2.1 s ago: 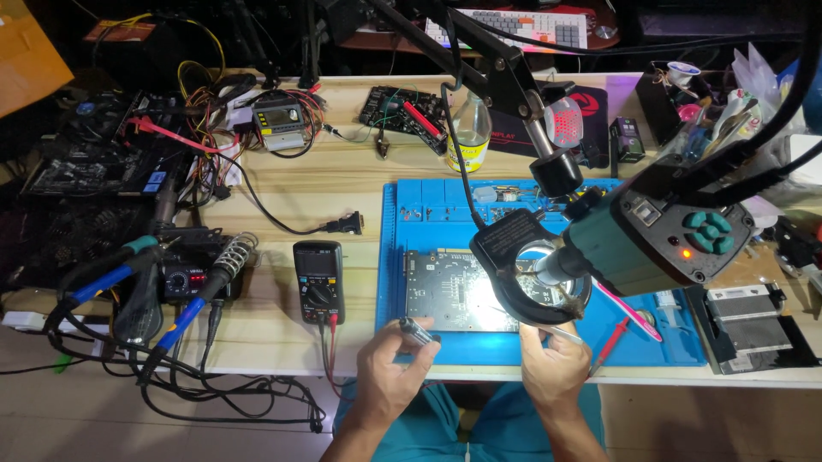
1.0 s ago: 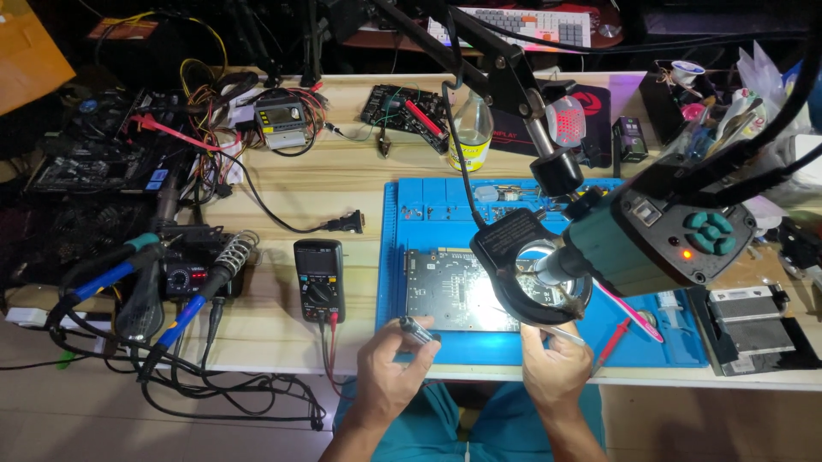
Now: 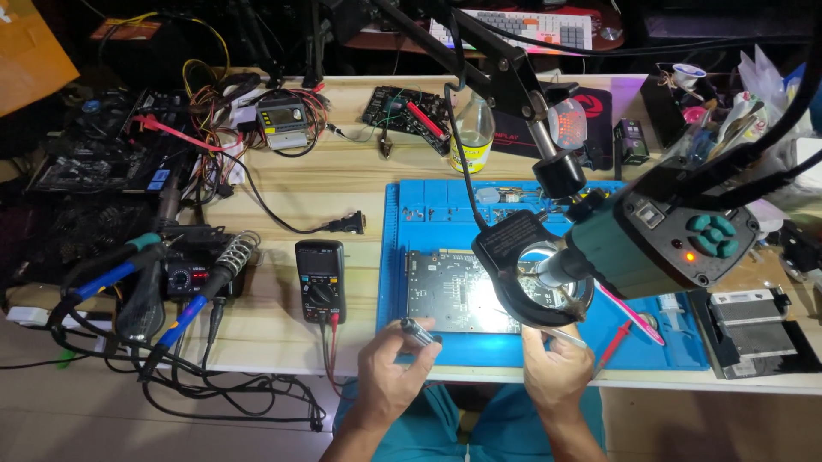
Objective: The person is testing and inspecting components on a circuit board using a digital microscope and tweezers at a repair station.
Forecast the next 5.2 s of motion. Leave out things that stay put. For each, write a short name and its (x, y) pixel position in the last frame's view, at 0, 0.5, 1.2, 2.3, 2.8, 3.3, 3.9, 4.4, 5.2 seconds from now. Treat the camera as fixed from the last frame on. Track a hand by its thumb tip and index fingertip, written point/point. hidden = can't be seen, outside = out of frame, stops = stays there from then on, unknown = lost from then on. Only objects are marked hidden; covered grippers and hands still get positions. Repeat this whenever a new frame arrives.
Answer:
black circuit board (graphics card): (479, 291) (480, 292) (480, 292) (485, 295) (481, 294) (491, 298) (490, 298) (498, 299) (503, 302)
black and silver marker pen: (417, 334) (415, 337) (413, 341) (414, 332) (409, 329) (420, 334) (426, 341) (431, 343) (433, 344)
metal tweezers: (563, 336) (566, 339) (568, 341) (593, 343) (611, 335) (623, 338) (583, 344) (574, 339) (577, 338)
left hand: (436, 344)/(432, 327) (434, 348)/(430, 329) (431, 351)/(427, 331) (435, 350)/(431, 336) (434, 344)/(428, 329) (446, 351)/(437, 328) (448, 357)/(443, 341) (454, 360)/(448, 346) (454, 361)/(449, 350)
right hand: (535, 319)/(548, 360) (537, 319)/(547, 355) (536, 329)/(533, 329) (564, 332)/(564, 322) (581, 324)/(583, 316) (594, 327)/(600, 318) (547, 327)/(552, 330) (546, 327)/(552, 308) (546, 321)/(546, 312)

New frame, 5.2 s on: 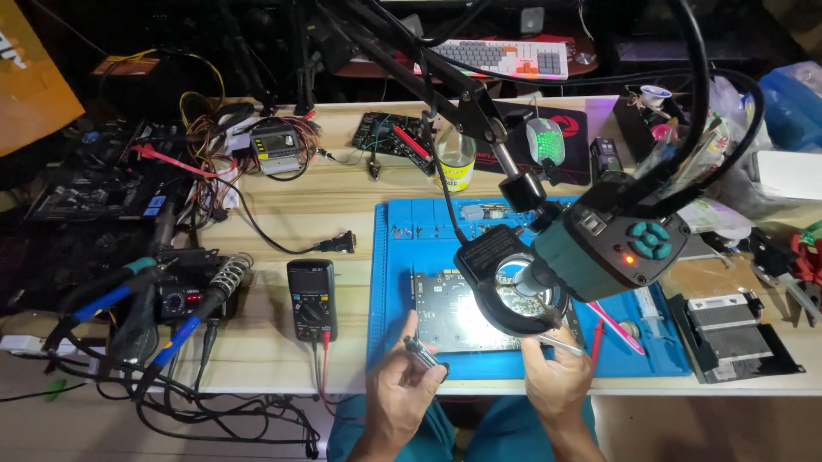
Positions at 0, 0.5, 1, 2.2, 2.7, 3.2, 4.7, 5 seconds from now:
left hand: (442, 371)/(438, 360) (441, 368)/(437, 353) (438, 367)/(434, 354) (433, 351)/(430, 333) (437, 354)/(424, 324) (435, 356)/(431, 341) stops
right hand: (531, 329)/(530, 321) (530, 329)/(529, 327) (538, 327)/(533, 307) (531, 324)/(534, 301) (526, 324)/(531, 316) (526, 326)/(526, 318) (526, 327)/(528, 319) (525, 329)/(526, 327)

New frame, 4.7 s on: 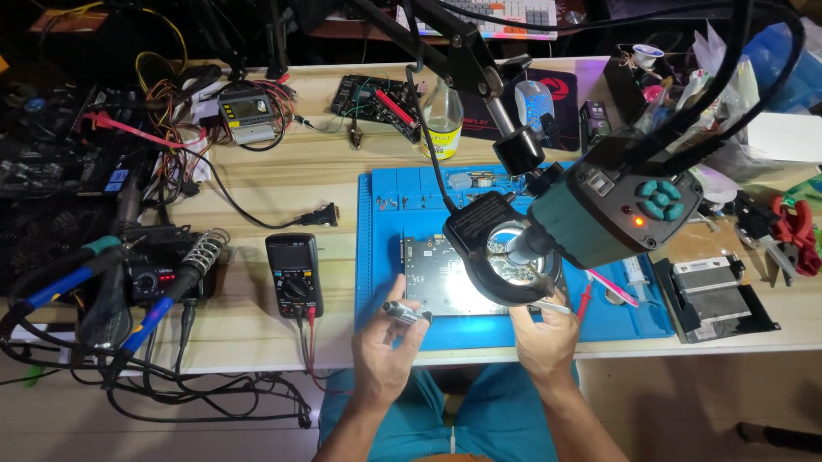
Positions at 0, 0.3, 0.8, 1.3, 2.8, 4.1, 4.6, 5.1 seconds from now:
right hand: (515, 294)/(516, 285) (514, 296)/(515, 294) (514, 294)/(515, 294) (514, 294)/(514, 291) (515, 296)/(515, 307) (514, 296)/(516, 305) (515, 295)/(522, 315) (515, 295)/(516, 292)

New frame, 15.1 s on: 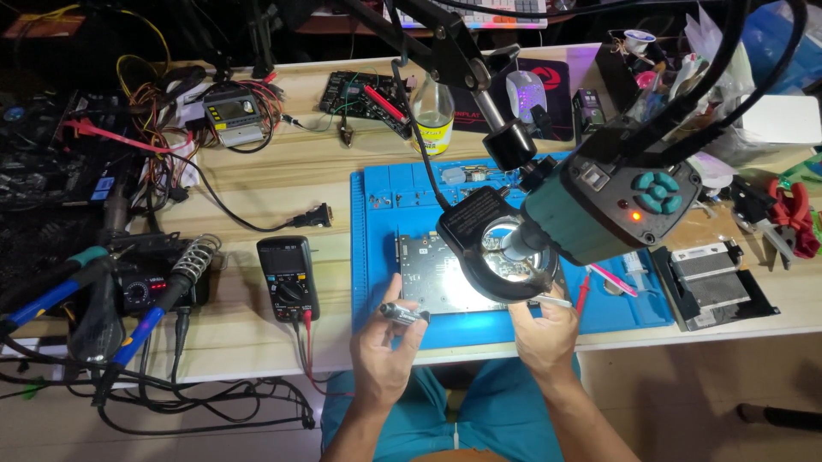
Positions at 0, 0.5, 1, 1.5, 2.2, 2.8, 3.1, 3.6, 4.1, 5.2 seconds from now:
metal tweezers: (552, 300) (552, 300) (551, 300) (552, 300) (561, 294) (558, 267) (555, 259) hidden hidden hidden
right hand: (513, 288)/(514, 279) (513, 287)/(512, 280) (514, 290)/(513, 283) (513, 288)/(512, 287) (521, 283)/(522, 263) (516, 258)/(530, 260) (527, 268)/(536, 254) (519, 275)/(524, 271) (511, 275)/(518, 267) (511, 274)/(514, 268)

